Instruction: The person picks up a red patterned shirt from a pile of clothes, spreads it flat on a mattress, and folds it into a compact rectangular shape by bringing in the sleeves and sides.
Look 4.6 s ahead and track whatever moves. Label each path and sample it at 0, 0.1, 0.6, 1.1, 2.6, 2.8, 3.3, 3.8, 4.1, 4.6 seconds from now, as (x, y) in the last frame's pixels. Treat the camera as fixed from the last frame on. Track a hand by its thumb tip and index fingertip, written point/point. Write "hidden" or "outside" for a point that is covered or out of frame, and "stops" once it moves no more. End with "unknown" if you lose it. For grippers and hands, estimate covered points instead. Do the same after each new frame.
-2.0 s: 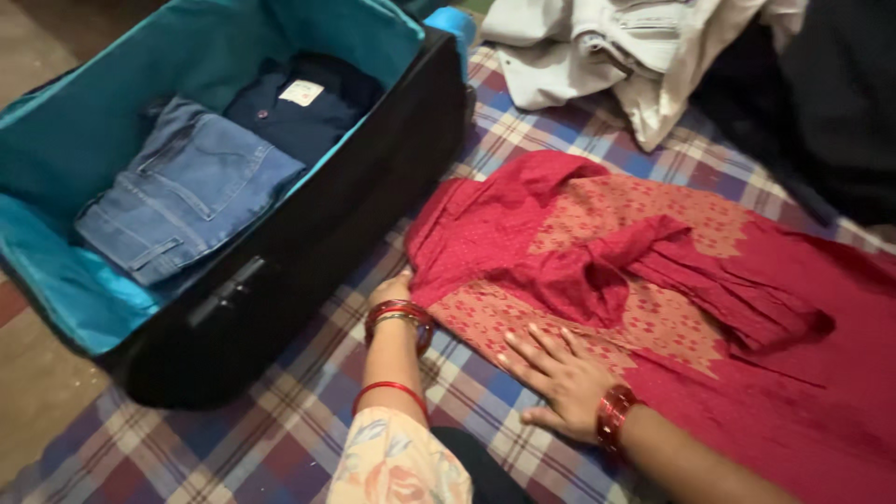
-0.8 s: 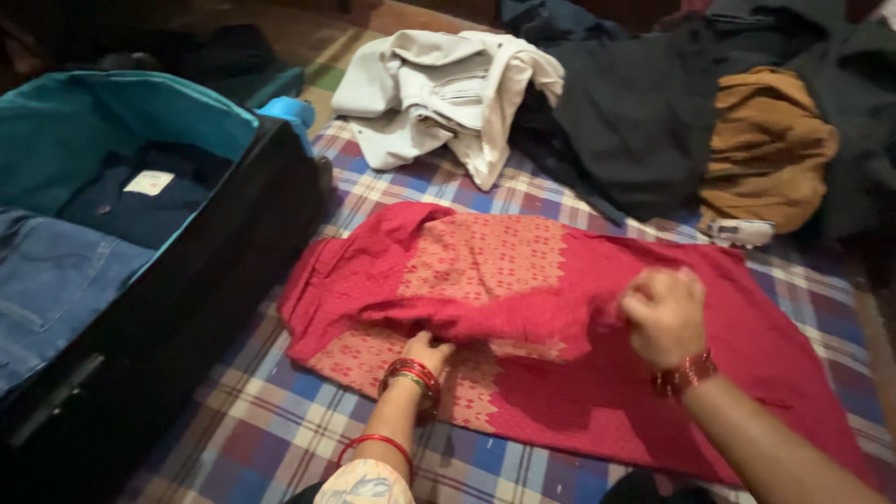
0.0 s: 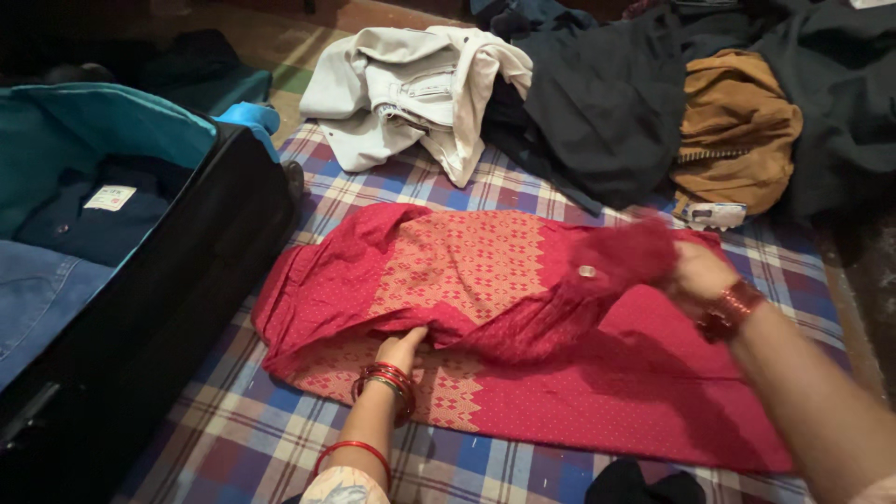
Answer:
red patterned shirt: (535, 336) (535, 333) (537, 327) (538, 333) (553, 328) (553, 329) (554, 326) (575, 326) stops
left hand: (425, 327)/(427, 337) (420, 322)/(414, 340) (414, 312)/(421, 327) (400, 312)/(417, 334) (327, 345)/(333, 364) (321, 343)/(322, 359) (310, 354)/(283, 364) (529, 363)/(526, 327) (496, 333)/(475, 290) (556, 392)/(521, 342)
right hand: (647, 257)/(631, 248) (675, 293)/(657, 294) (653, 352)/(668, 318) (783, 357)/(741, 344) (802, 429)/(818, 411) (785, 411)/(812, 388) (682, 395)/(679, 358) (584, 418)/(576, 372) (597, 423)/(583, 384) (606, 414)/(589, 377)

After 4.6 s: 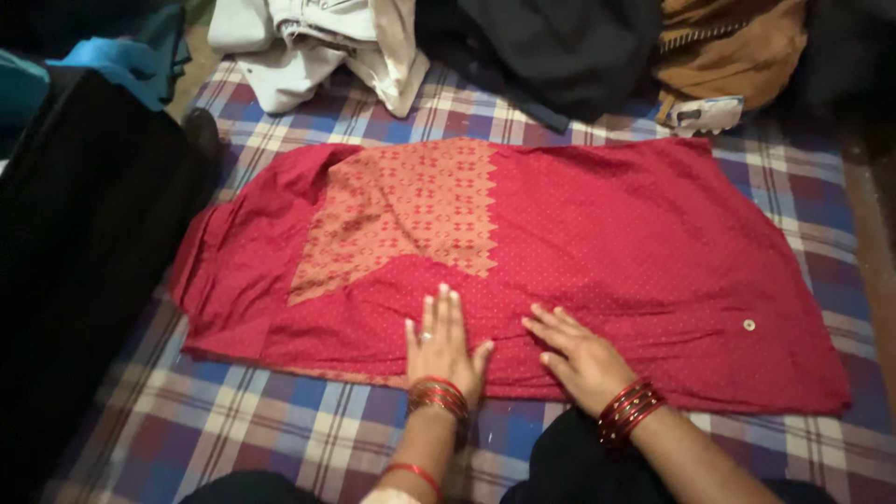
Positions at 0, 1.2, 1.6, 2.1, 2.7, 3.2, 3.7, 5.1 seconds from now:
red patterned shirt: (497, 272) (497, 272) (497, 272) (497, 272) (497, 272) (497, 272) (497, 272) (493, 243)
left hand: (490, 340)/(449, 289) (282, 285)/(211, 294) (487, 321)/(437, 276) (445, 272)/(402, 232) (490, 360)/(464, 302) (480, 354)/(456, 296) (512, 346)/(490, 289) (393, 168)/(379, 155)
right hand: (544, 359)/(526, 320) (547, 366)/(525, 325) (544, 370)/(522, 330) (542, 370)/(522, 334) (513, 370)/(507, 322) (500, 358)/(522, 303) (570, 343)/(629, 313) (636, 164)/(633, 146)

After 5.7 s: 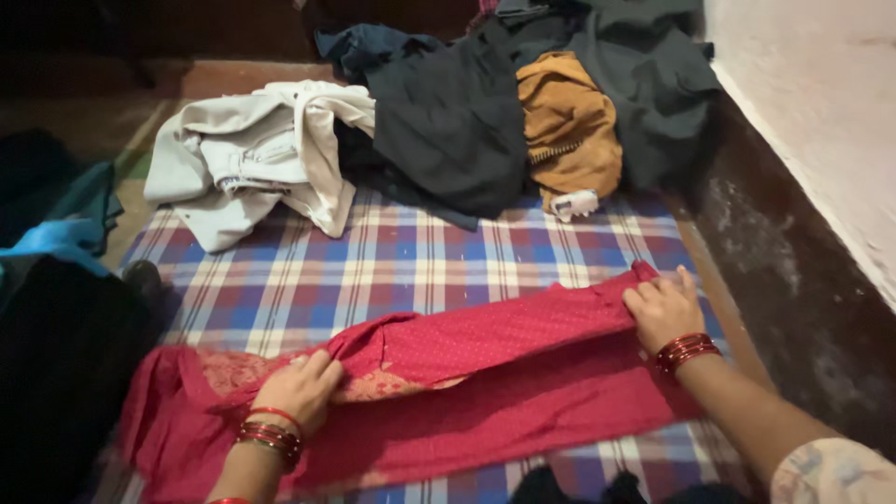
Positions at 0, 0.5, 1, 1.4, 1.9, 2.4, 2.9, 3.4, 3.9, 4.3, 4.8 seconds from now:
red patterned shirt: (434, 389) (444, 399) (456, 396) (456, 396) (456, 396) (436, 400) (433, 398) (437, 397) (431, 393) (413, 401) (439, 395)
left hand: (320, 389)/(332, 371) (428, 394)/(420, 389) (465, 375)/(437, 332) (460, 380)/(434, 336) (456, 378)/(430, 333) (433, 329)/(429, 326) (394, 307)/(389, 310) (393, 437)/(386, 403) (225, 395)/(189, 412) (206, 373)/(212, 394) (288, 362)/(264, 331)
right hand: (641, 307)/(633, 301) (616, 371)/(608, 357) (633, 328)/(664, 296) (510, 384)/(516, 329) (603, 327)/(613, 292) (573, 342)/(594, 309) (564, 215)/(579, 207) (609, 341)/(610, 335) (613, 357)/(627, 356) (620, 294)/(634, 285) (614, 343)/(619, 330)

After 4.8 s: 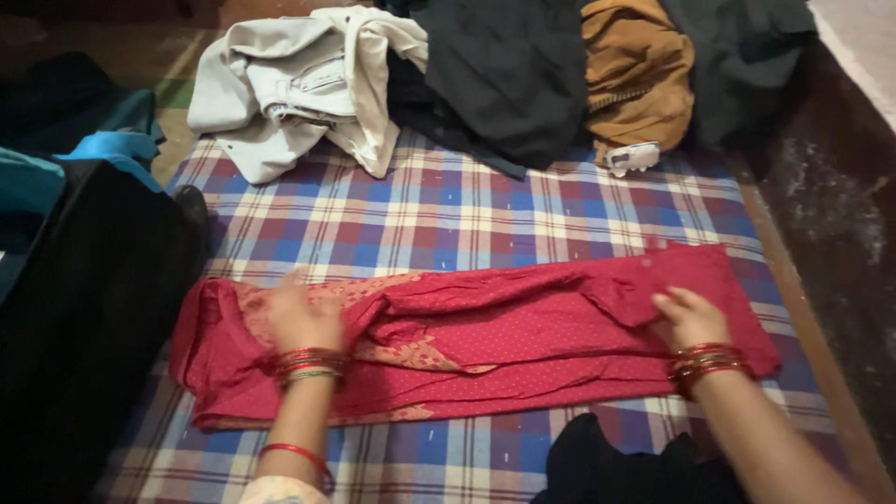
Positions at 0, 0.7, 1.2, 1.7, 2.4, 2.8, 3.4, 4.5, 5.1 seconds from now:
red patterned shirt: (469, 343) (491, 346) (485, 348) (477, 350) (469, 344) (463, 363) (475, 355) (477, 352) (473, 343)
left hand: (322, 298)/(299, 265) (410, 334)/(416, 328) (445, 390)/(452, 381) (446, 360)/(425, 344) (446, 310)/(439, 299) (439, 304)/(428, 284) (260, 331)/(189, 333) (241, 305)/(224, 307) (381, 287)/(385, 282)
right hand: (658, 299)/(662, 287) (553, 329)/(562, 303) (520, 357)/(506, 343) (592, 368)/(584, 336) (692, 283)/(723, 265) (700, 284)/(732, 286) (695, 289)/(734, 280) (710, 253)/(718, 254) (464, 320)/(452, 277)

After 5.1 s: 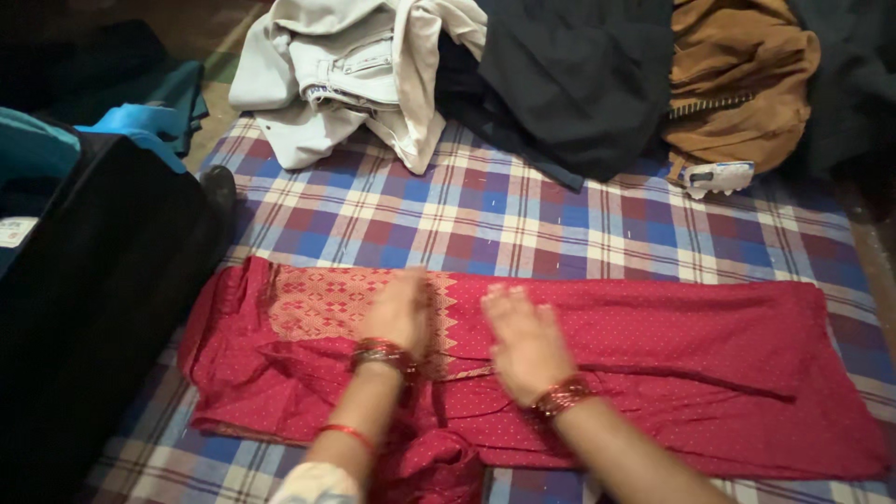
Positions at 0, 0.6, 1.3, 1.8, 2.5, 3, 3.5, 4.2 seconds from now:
red patterned shirt: (511, 370) (511, 370) (511, 370) (511, 370) (511, 370) (512, 375) (526, 378) (527, 484)
left hand: (413, 294)/(419, 287) (347, 302)/(297, 274) (495, 297)/(463, 252) (425, 328)/(379, 292) (378, 301)/(336, 260) (399, 398)/(381, 375) (464, 461)/(458, 429) outside/(611, 478)
right hand: (503, 343)/(494, 292) (716, 306)/(765, 271) (680, 319)/(719, 278) (540, 336)/(585, 299) (380, 331)/(383, 281) (556, 395)/(584, 339) (527, 502)/(547, 426) (669, 451)/(676, 358)

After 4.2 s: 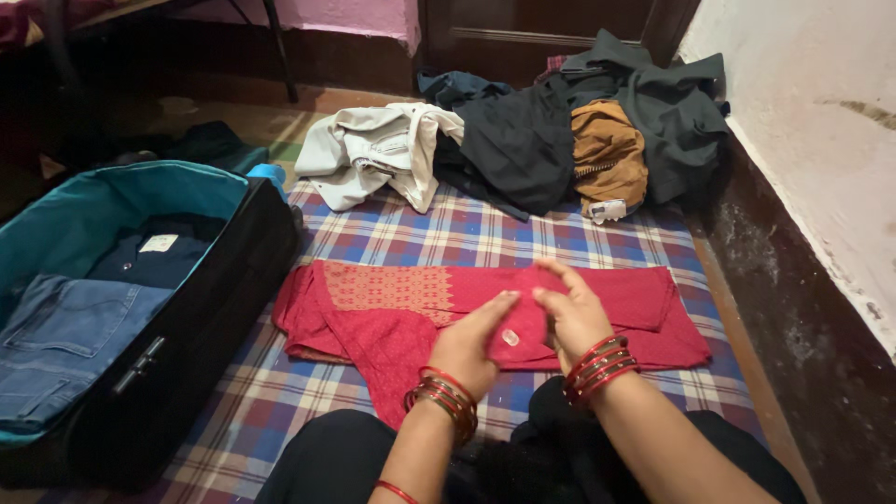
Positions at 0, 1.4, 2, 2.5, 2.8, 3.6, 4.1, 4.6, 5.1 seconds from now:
left hand: (516, 358)/(511, 288) (443, 276)/(442, 273) (477, 337)/(476, 303) (458, 345)/(472, 326) (534, 316)/(506, 286) (423, 299)/(385, 284) (427, 301)/(391, 287) (472, 308)/(439, 283) (504, 303)/(472, 276)
right hand: (539, 291)/(543, 262) (663, 263)/(672, 262) (643, 321)/(650, 307) (652, 319)/(677, 307) (593, 326)/(604, 297) (582, 333)/(597, 304) (581, 334)/(597, 304) (578, 338)/(594, 306) (576, 340)/(594, 305)

